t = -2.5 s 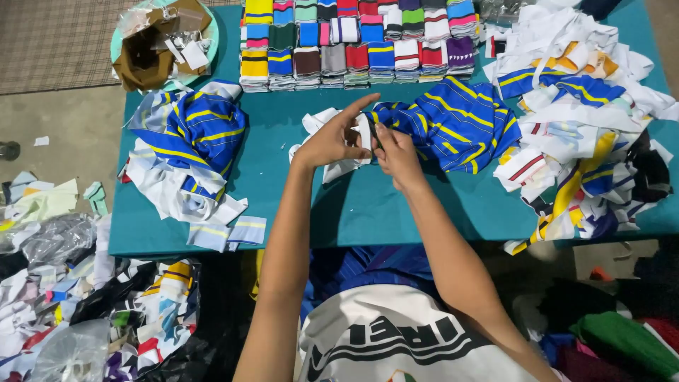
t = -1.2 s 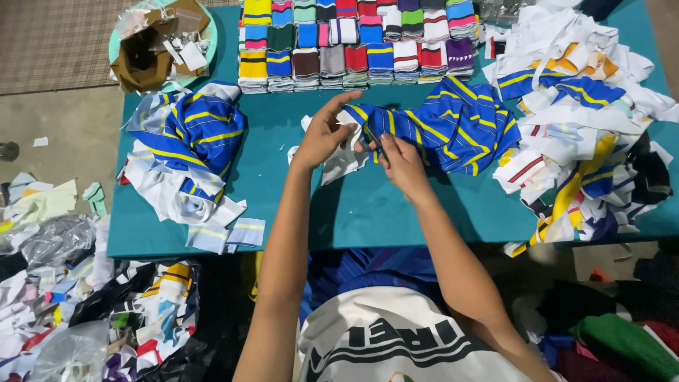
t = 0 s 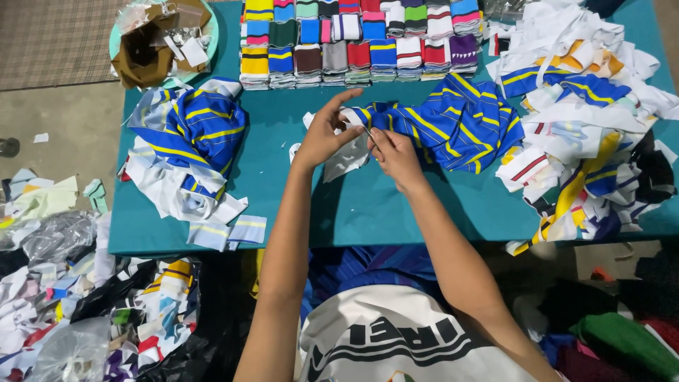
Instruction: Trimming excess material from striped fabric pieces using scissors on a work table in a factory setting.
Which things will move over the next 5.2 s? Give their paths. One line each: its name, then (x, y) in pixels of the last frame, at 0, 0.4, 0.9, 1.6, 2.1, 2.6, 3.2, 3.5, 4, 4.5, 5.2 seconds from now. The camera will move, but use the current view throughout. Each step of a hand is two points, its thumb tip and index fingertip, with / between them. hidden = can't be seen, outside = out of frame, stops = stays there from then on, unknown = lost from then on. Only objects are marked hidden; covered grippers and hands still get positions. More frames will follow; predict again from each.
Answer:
small red and black scissors: (371, 137) (370, 138) (369, 137) (371, 136) (367, 137) (366, 136) (366, 138) (366, 138) (410, 128) (405, 128) hidden
bunch of white fabric trimmings: (342, 155) (342, 155) (342, 155) (342, 155) (342, 155) (342, 155) (342, 155) (342, 155) (338, 142) (330, 119) (396, 123)
left hand: (365, 130)/(362, 89) (367, 137)/(365, 90) (365, 143)/(364, 91) (367, 140)/(366, 91) (360, 135)/(362, 91) (359, 141)/(368, 97) (362, 148)/(376, 106) (360, 154)/(377, 112) (362, 159)/(341, 120) (320, 123)/(322, 109) (387, 160)/(379, 105)
right hand: (374, 131)/(367, 147) (373, 127)/(366, 149) (369, 124)/(369, 153) (372, 125)/(367, 147) (370, 128)/(366, 148) (367, 127)/(366, 150) (364, 128)/(367, 150) (366, 130)/(367, 150) (401, 137)/(415, 124) (400, 134)/(408, 118) (391, 127)/(398, 109)

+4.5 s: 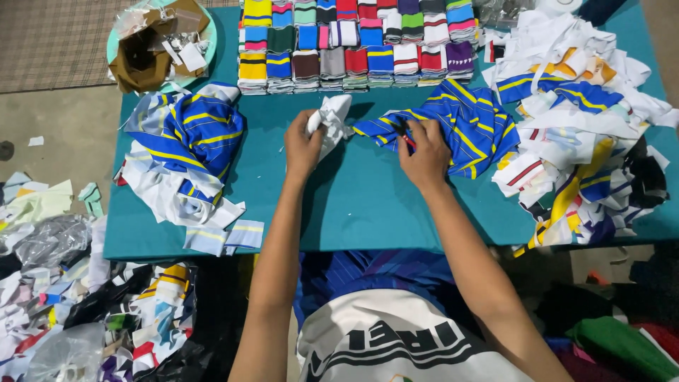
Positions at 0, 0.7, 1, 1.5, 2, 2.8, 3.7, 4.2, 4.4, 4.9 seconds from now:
blue fabric piece with yellow stripes: (458, 125) (460, 122) (460, 122) (460, 122) (460, 122) (460, 122) (426, 139) (412, 144) (402, 146) (368, 147)
small red and black scissors: (404, 133) hidden hidden hidden hidden (396, 152) (396, 152) (416, 145) (453, 140) (450, 139)
bunch of white fabric trimmings: (330, 123) (396, 128) (405, 125) (389, 129) (359, 133) hidden hidden hidden hidden hidden
left hand: (320, 127)/(322, 113) (387, 164)/(379, 110) (375, 157)/(382, 151) (368, 134)/(375, 129) (344, 128)/(346, 121) (389, 156)/(376, 127) (370, 143)/(369, 145) (350, 139)/(349, 133) (319, 136)/(319, 128) (280, 122)/(252, 107)
right hand: (400, 138)/(407, 122) (391, 132)/(397, 113) (404, 120)/(407, 109) (383, 136)/(381, 124) (379, 154)/(392, 129) (439, 106)/(468, 81) (405, 147)/(431, 117) (410, 142)/(417, 139) (444, 134)/(436, 137) (435, 128)/(453, 121)

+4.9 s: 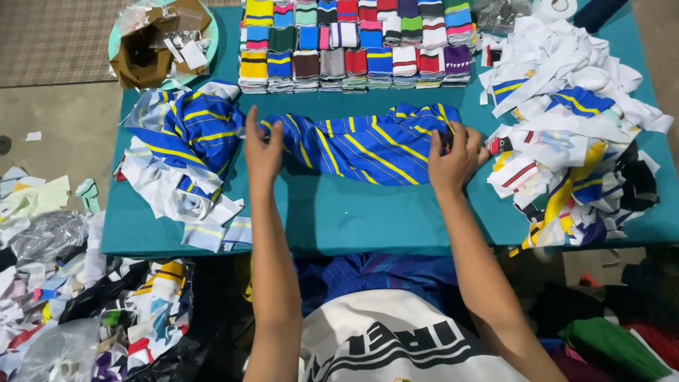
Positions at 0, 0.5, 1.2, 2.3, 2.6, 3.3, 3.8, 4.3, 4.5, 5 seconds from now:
blue fabric piece with yellow stripes: (366, 146) (358, 133) (364, 143) (400, 111) (395, 131) (392, 105) (386, 99) (386, 99) (385, 108) (389, 110)
small red and black scissors: (448, 142) (448, 131) hidden hidden (495, 127) (436, 125) (423, 135) (411, 154) (382, 166) (394, 157)
left hand: (280, 121)/(252, 105) (406, 175)/(408, 157) (339, 149)/(343, 124) (336, 156)/(332, 132) (351, 190)/(337, 169) (324, 130)/(319, 130) (327, 119)/(337, 108) (354, 129)/(355, 114) stops
right hand: (433, 130)/(450, 124) (419, 119)/(421, 135) (401, 161)/(417, 140) (524, 95)/(521, 85) (487, 144)/(499, 118) (423, 121)/(429, 118) (422, 129)/(417, 122) (400, 144)/(407, 137) (370, 158)/(374, 144) (394, 147)/(386, 146)

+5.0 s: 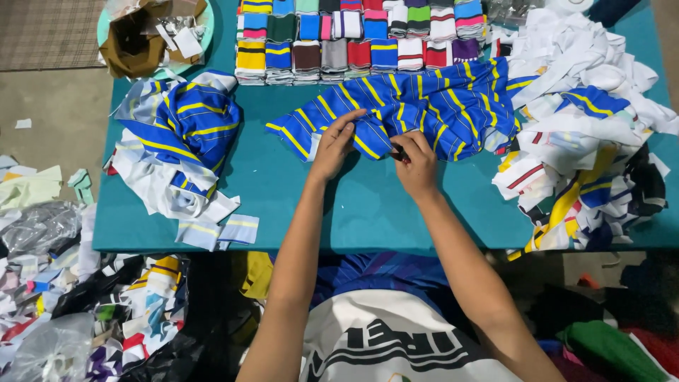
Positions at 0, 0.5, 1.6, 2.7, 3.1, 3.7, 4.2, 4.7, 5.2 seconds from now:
small red and black scissors: (399, 154) (394, 154) (425, 124) (379, 144) stops
left hand: (352, 123)/(362, 108) (359, 131)/(369, 113) (341, 134)/(348, 112) (359, 127)/(337, 85) (361, 130)/(340, 85) (363, 133)/(345, 88) stops
right hand: (399, 143)/(391, 142) (394, 142)/(389, 142) (413, 123)/(422, 114) (381, 128)/(370, 149) (374, 137)/(365, 139) (377, 137)/(366, 142) (377, 138)/(368, 141) (375, 138)/(370, 136) (375, 139)/(372, 137)

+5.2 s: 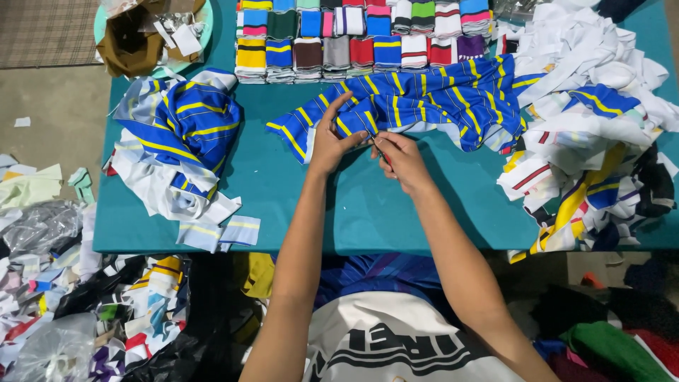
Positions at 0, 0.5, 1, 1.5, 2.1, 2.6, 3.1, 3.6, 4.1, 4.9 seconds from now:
small red and black scissors: (379, 150) (381, 150) (380, 150) (380, 148) (382, 151) (382, 150) (381, 150) (383, 150) (384, 151) (452, 101)
left hand: (366, 137)/(347, 91) (369, 138)/(351, 92) (369, 137)/(351, 91) (370, 140)/(355, 94) (374, 148)/(363, 99) (374, 149)/(365, 101) (375, 150)/(369, 103) (376, 156)/(372, 108) (375, 155)/(372, 109) (324, 115)/(325, 84)
right hand: (376, 140)/(373, 137) (376, 139)/(372, 139) (377, 139)/(371, 139) (376, 138)/(373, 137) (377, 136)/(373, 137) (378, 136)/(374, 136) (379, 136)/(375, 133) (379, 134)/(375, 133) (379, 136)/(376, 133) (442, 98)/(442, 100)

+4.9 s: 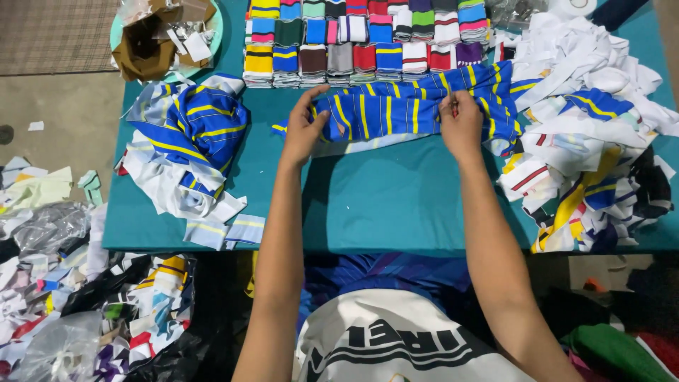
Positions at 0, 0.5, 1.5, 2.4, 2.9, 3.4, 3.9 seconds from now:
small red and black scissors: (453, 106) (451, 107) (381, 155) stops
left hand: (329, 119)/(330, 88) (356, 127)/(359, 106) (365, 145)/(356, 102) (374, 149)/(363, 104) (373, 148)/(361, 103) (377, 153)/(368, 107) (376, 154)/(368, 105)
right hand: (443, 103)/(443, 105) (445, 108)/(450, 92) (380, 139)/(375, 164) (378, 133)/(375, 156) stops

